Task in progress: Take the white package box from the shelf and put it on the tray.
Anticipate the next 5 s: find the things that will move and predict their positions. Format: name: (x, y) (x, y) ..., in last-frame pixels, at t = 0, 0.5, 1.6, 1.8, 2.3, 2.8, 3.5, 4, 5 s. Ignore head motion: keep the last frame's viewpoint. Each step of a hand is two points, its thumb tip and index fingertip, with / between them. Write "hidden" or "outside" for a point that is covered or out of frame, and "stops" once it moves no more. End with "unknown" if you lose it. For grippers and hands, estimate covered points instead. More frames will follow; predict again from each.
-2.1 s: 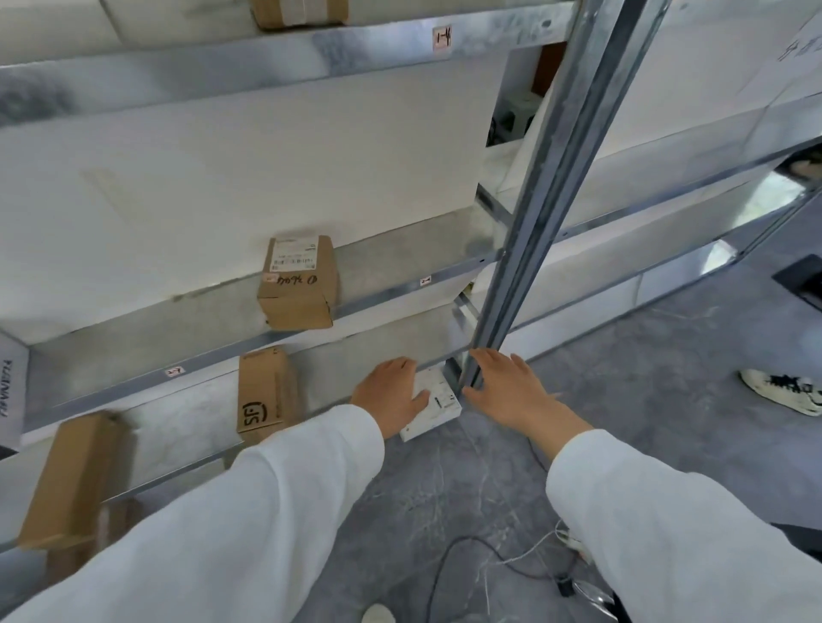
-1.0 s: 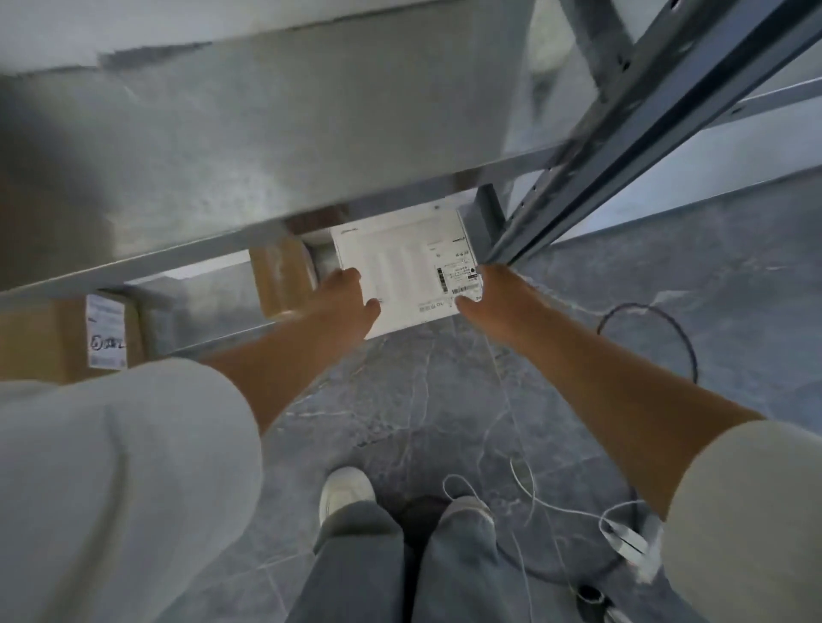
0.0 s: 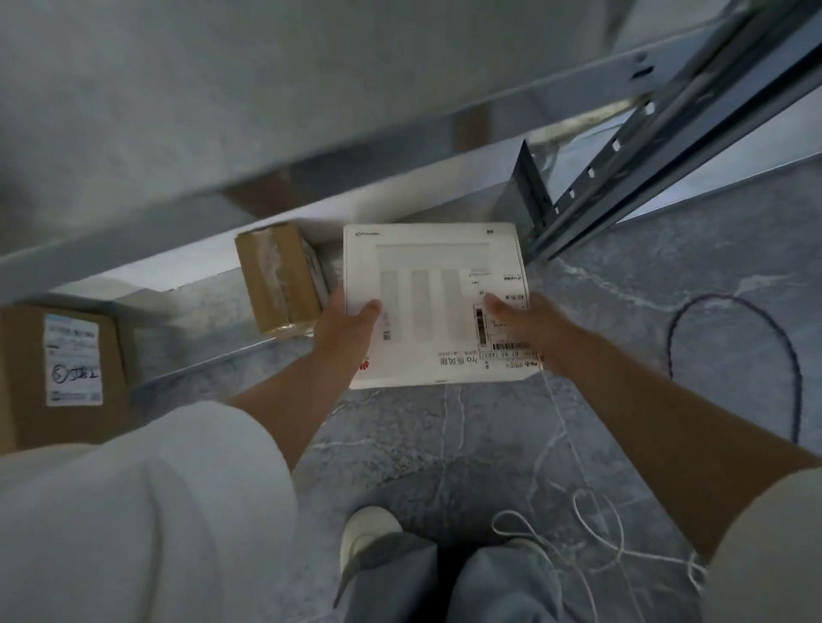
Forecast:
white package box with red logo: (439, 304) (541, 398) hidden hidden hidden hidden hidden hidden hidden
left hand: (373, 297)/(360, 281) (396, 377)/(369, 342) unknown
right hand: (478, 299)/(486, 309) (628, 414)/(630, 408) unknown

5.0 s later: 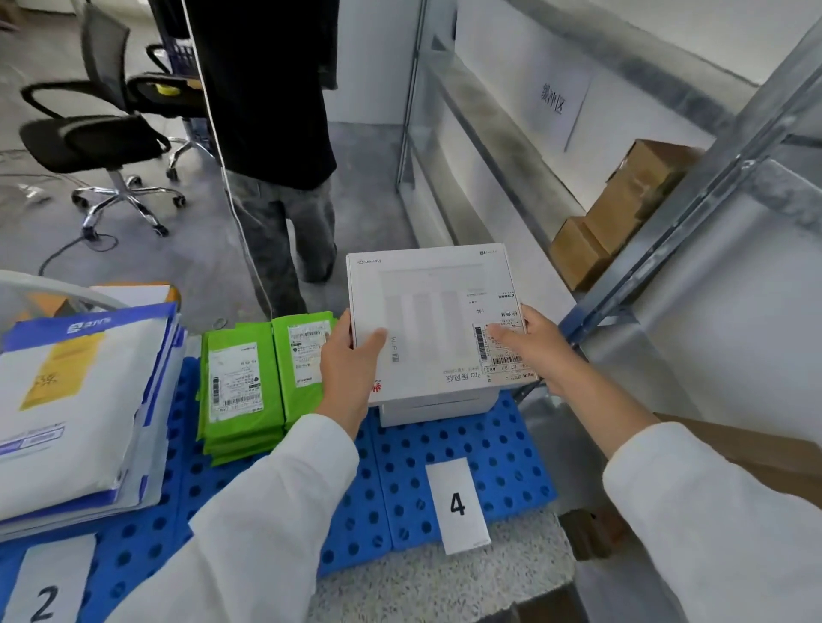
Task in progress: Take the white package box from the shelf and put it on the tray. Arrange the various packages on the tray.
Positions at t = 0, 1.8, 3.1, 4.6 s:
white package box with red logo: (439, 321) (427, 339) (459, 314) (459, 314)
left hand: (380, 329)/(375, 309) (393, 365)/(396, 352) (243, 371)/(233, 339) (97, 382)/(82, 338)
right hand: (488, 326)/(494, 311) (493, 336)/(493, 342) (296, 359)/(315, 334) (209, 345)/(224, 300)

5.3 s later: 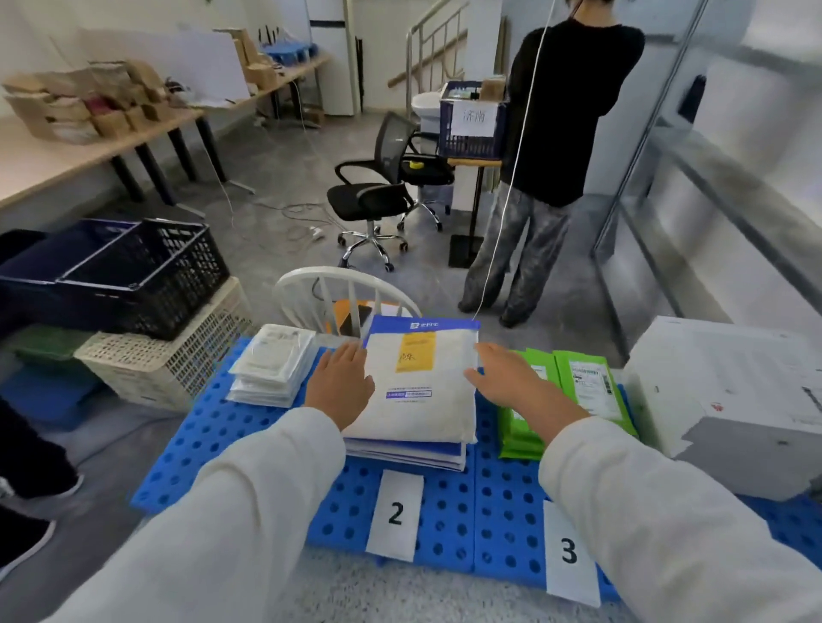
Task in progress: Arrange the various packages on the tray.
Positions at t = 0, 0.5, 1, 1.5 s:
left hand: (370, 370)/(367, 343) (268, 350)/(268, 327) (239, 344)/(237, 344) (242, 357)/(246, 362)
right hand: (465, 367)/(476, 346) (330, 342)/(345, 330) (287, 347)/(300, 358) (287, 369)/(291, 375)

